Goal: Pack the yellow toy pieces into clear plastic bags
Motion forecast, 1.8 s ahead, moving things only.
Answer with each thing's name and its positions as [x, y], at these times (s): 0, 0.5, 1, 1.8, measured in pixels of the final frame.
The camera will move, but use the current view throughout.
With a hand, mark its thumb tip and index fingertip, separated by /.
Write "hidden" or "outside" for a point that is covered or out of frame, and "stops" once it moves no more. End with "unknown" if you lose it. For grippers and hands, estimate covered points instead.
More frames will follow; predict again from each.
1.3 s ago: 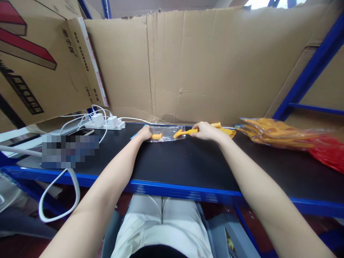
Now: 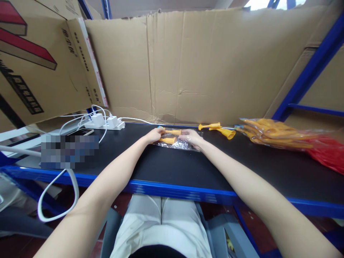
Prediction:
right hand: [178, 138]/[177, 133] [178, 139]/[176, 134] [176, 143]/[172, 141] [217, 128]/[218, 121]

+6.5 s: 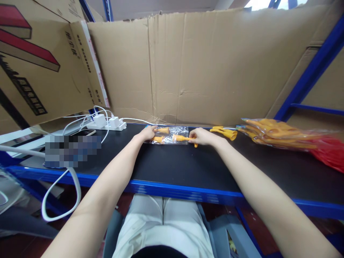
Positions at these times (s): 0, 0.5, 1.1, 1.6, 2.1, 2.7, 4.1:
yellow toy piece: [161, 130] [164, 133] [166, 134] [168, 135] [168, 135] hidden hidden
yellow toy piece: [186, 139] [184, 134] [183, 135] [184, 135] [175, 132] [173, 134] hidden
left hand: [155, 132]/[158, 127] [161, 130]/[162, 130] [163, 132]/[165, 132] [164, 132]/[166, 135] [164, 125]/[167, 127] [168, 133]/[167, 134] [157, 132]/[157, 133]
right hand: [190, 142]/[191, 142] [192, 137]/[193, 138] [191, 139]/[192, 137] [192, 139]/[193, 138] [185, 135]/[183, 132] [182, 138]/[179, 137] [224, 131]/[229, 131]

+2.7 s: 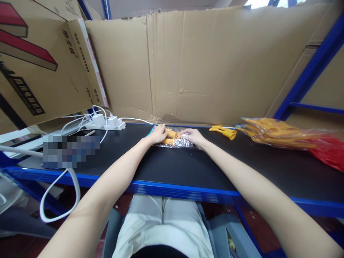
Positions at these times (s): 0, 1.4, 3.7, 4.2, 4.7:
clear plastic bag: [174, 138] [166, 133] [174, 137] stops
yellow toy piece: [225, 132] [222, 131] [185, 137] [184, 144] [170, 140]
left hand: [167, 133]/[167, 134] [157, 131]/[157, 132] unknown
right hand: [181, 138]/[179, 136] [224, 131]/[228, 130] [182, 138]/[181, 137] [187, 143]/[192, 140] [184, 138]/[181, 137]

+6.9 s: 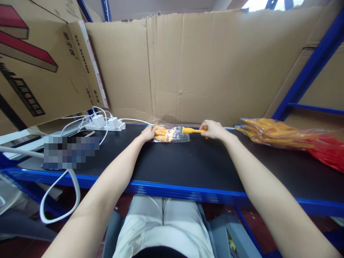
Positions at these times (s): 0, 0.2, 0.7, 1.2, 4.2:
yellow toy piece: [162, 138] [164, 139] [167, 140] [168, 139] [172, 143]
yellow toy piece: [193, 131] [185, 134] [181, 134] [180, 134] [173, 134]
left hand: [155, 129]/[155, 130] [157, 129]/[157, 130] [162, 127]/[165, 131] [167, 128]/[165, 128] [163, 125]/[166, 128]
right hand: [203, 134]/[201, 132] [196, 136]/[194, 135] [187, 137]/[185, 134] [187, 134]/[189, 134] [186, 128]/[184, 130]

